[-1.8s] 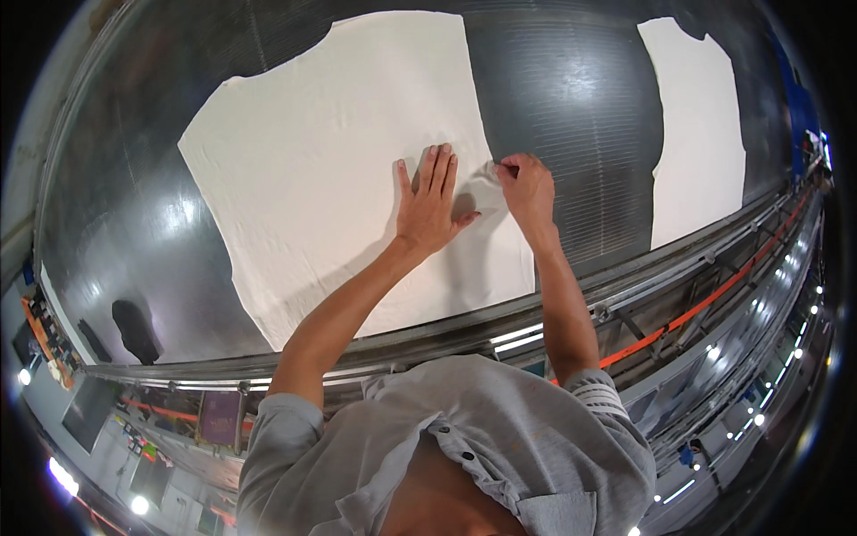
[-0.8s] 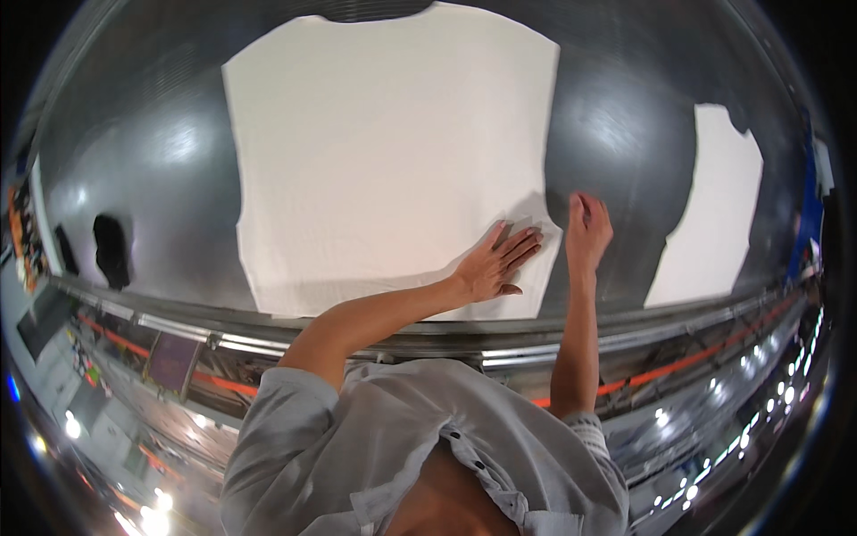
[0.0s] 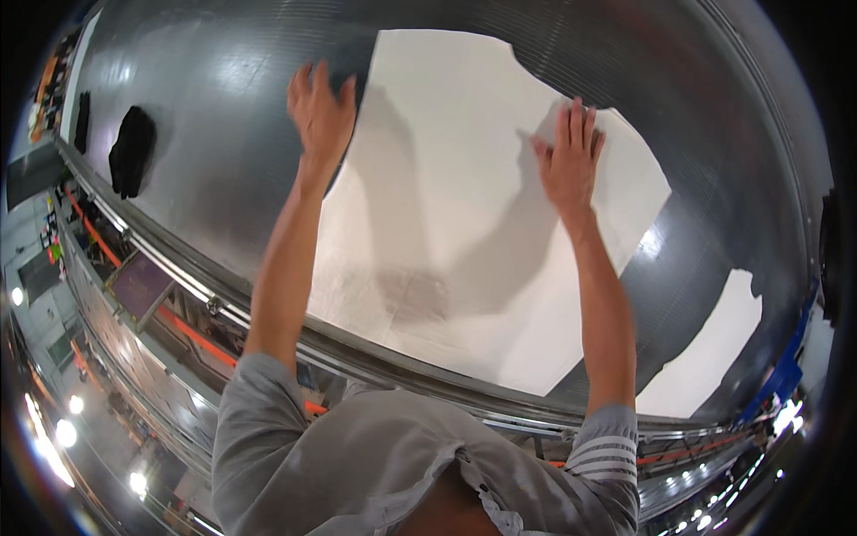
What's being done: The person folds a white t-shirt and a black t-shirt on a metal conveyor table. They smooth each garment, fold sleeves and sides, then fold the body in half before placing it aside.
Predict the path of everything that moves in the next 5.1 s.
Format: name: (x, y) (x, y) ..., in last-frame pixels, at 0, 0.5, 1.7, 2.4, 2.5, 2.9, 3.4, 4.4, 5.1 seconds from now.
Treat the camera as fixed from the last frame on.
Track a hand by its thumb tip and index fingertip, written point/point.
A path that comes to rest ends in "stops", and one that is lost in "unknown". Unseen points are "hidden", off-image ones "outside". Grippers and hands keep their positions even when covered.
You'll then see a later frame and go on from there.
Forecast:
white t-shirt panel: (475, 208) (467, 199) (476, 235) (490, 247) stops
left hand: (353, 85)/(327, 65) (337, 249)/(327, 248) (317, 290)/(312, 288) (321, 333)/(318, 325) (335, 346)/(332, 336) (347, 348)/(343, 338) (385, 305)/(373, 283) (394, 284)/(375, 244) (305, 361)/(306, 341)
right hand: (524, 145)/(553, 109) (434, 121)/(427, 75) (439, 179)/(461, 141) (484, 197)/(520, 170) (444, 222)/(475, 188) (405, 294)/(413, 259) (414, 317)/(419, 284) (521, 344)/(554, 338) (493, 337)/(515, 339)

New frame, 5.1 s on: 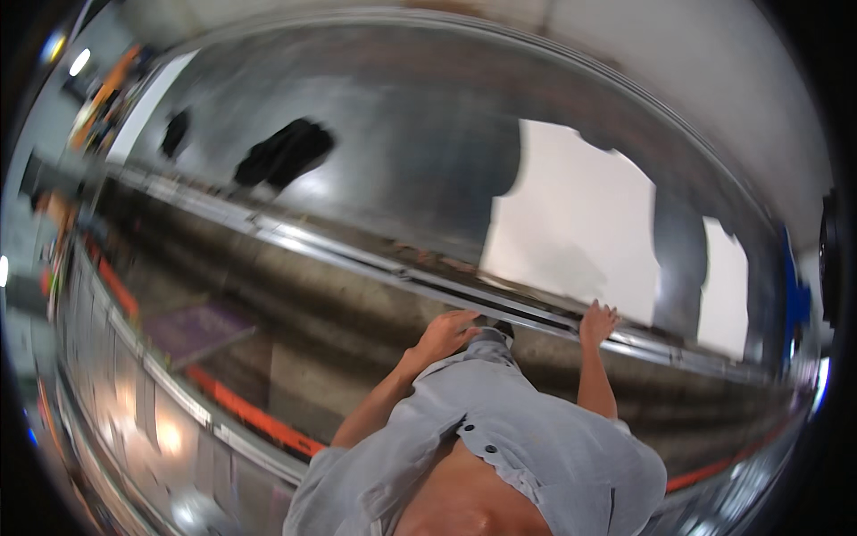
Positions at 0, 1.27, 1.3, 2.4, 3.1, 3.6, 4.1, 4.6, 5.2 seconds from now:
black t-shirt panel: (284, 154) (303, 157) (304, 162) (278, 134) (326, 148) (277, 157) (263, 149) (238, 55) (312, 179)
left hand: (478, 332)/(476, 315) (275, 174)/(273, 159) (280, 173)/(278, 159) (205, 139)/(207, 130) (257, 165)/(260, 163) (269, 181)/(284, 188) (196, 172)/(218, 167) (185, 68)/(191, 64) (224, 204)/(232, 206)
right hand: (594, 301)/(605, 306) (315, 123)/(318, 114) (310, 127)/(311, 117) (431, 204)/(434, 199) (390, 216)/(402, 222) (297, 184)/(274, 192) (354, 145)/(353, 137) (364, 25)/(366, 24) (362, 302)/(366, 304)

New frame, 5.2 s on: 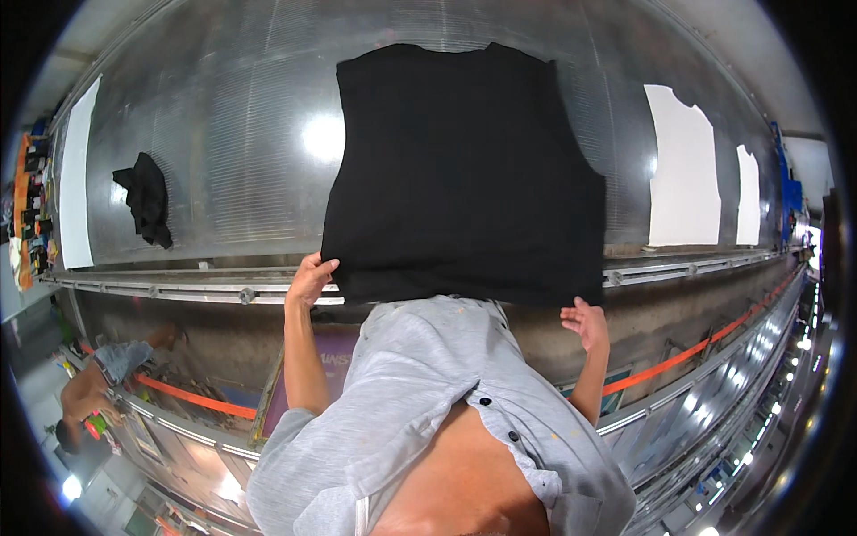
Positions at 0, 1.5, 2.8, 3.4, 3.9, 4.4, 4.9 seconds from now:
black t-shirt panel: (458, 181) (464, 161) (440, 158) (497, 221) (450, 187) (512, 247) (471, 160)
left hand: (337, 261)/(342, 254) (470, 191)/(472, 193) (447, 163)/(454, 159) (399, 157)/(372, 185) (296, 204)/(295, 238) (409, 184)/(417, 176) (417, 197)/(422, 204)
right hand: (575, 303)/(572, 300) (481, 198)/(482, 193) (480, 190)/(474, 191) (620, 218)/(621, 209) (616, 151)/(615, 145) (603, 199)/(595, 193) (558, 207)/(554, 208)

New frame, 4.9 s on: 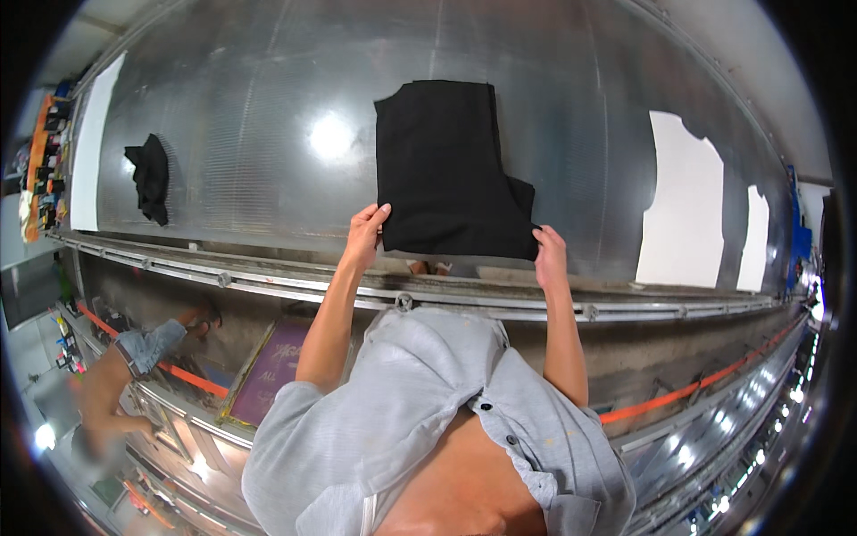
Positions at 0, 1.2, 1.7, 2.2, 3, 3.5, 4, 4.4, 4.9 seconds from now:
black t-shirt panel: (446, 174) (445, 184) (444, 182) (444, 182) (444, 179) (441, 181) (456, 193) (562, 256) (497, 107)
left hand: (387, 206)/(392, 214) (385, 215)/(390, 218) (385, 214)/(390, 218) (386, 210)/(388, 213) (394, 186)/(395, 190) (389, 191)/(392, 199) (401, 207)/(401, 217) (489, 214)/(497, 222) (448, 45)/(450, 51)
right hand: (534, 230)/(531, 231) (500, 107)/(504, 114) (512, 215)/(513, 216) (505, 216)/(509, 219) (497, 196)/(497, 198) (495, 183)/(496, 188) (522, 209)/(520, 212) (675, 265)/(652, 250) (579, 89)/(572, 88)

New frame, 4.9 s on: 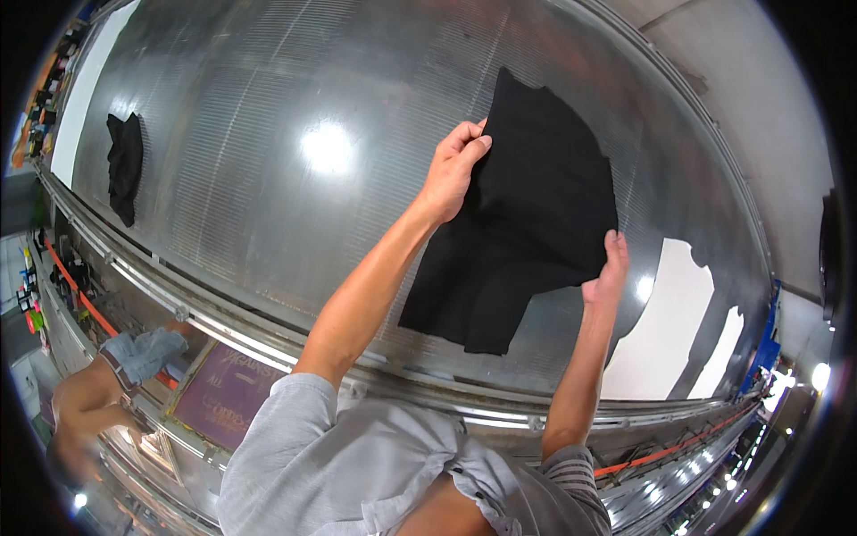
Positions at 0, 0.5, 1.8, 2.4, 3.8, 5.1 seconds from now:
black t-shirt panel: (516, 228) (503, 220) (504, 225) (495, 231) (489, 233) (492, 253)
left hand: (487, 136)/(486, 144) (465, 171)/(464, 175) (469, 181)/(473, 185) (447, 201)/(448, 205) (484, 160)/(472, 120) (416, 298)/(415, 294)
right hand: (611, 229)/(604, 222) (574, 230)/(569, 232) (556, 238)/(555, 242) (547, 252)/(550, 261) (542, 253)/(541, 259) (533, 330)/(543, 316)

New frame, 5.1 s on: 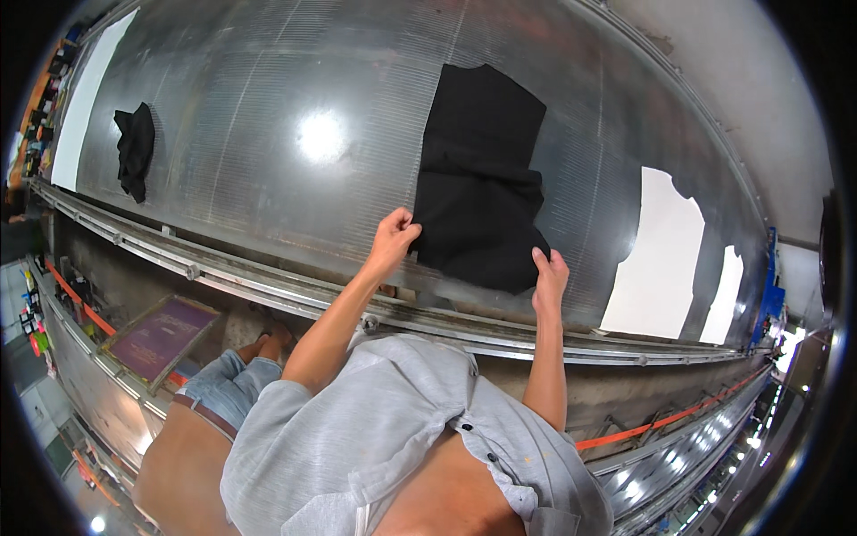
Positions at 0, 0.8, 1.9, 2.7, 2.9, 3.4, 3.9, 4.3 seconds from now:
black t-shirt panel: (482, 181) (468, 214) (469, 183) (472, 186) (467, 192) (390, 175) (367, 153) (386, 159)
left hand: (418, 227)/(416, 224) (396, 297)/(396, 290) (460, 147)/(441, 114) (505, 277)/(482, 283) (436, 296)/(424, 298) (295, 246)/(296, 249) (263, 244)/(262, 248) (445, 207)/(434, 171)
right hand: (532, 253)/(540, 242) (506, 313)/(508, 307) (529, 114)/(532, 111) (463, 81)/(454, 82) (466, 100)/(457, 92) (395, 39)/(402, 38) (346, 30)/(356, 32) (357, 60)/(360, 59)

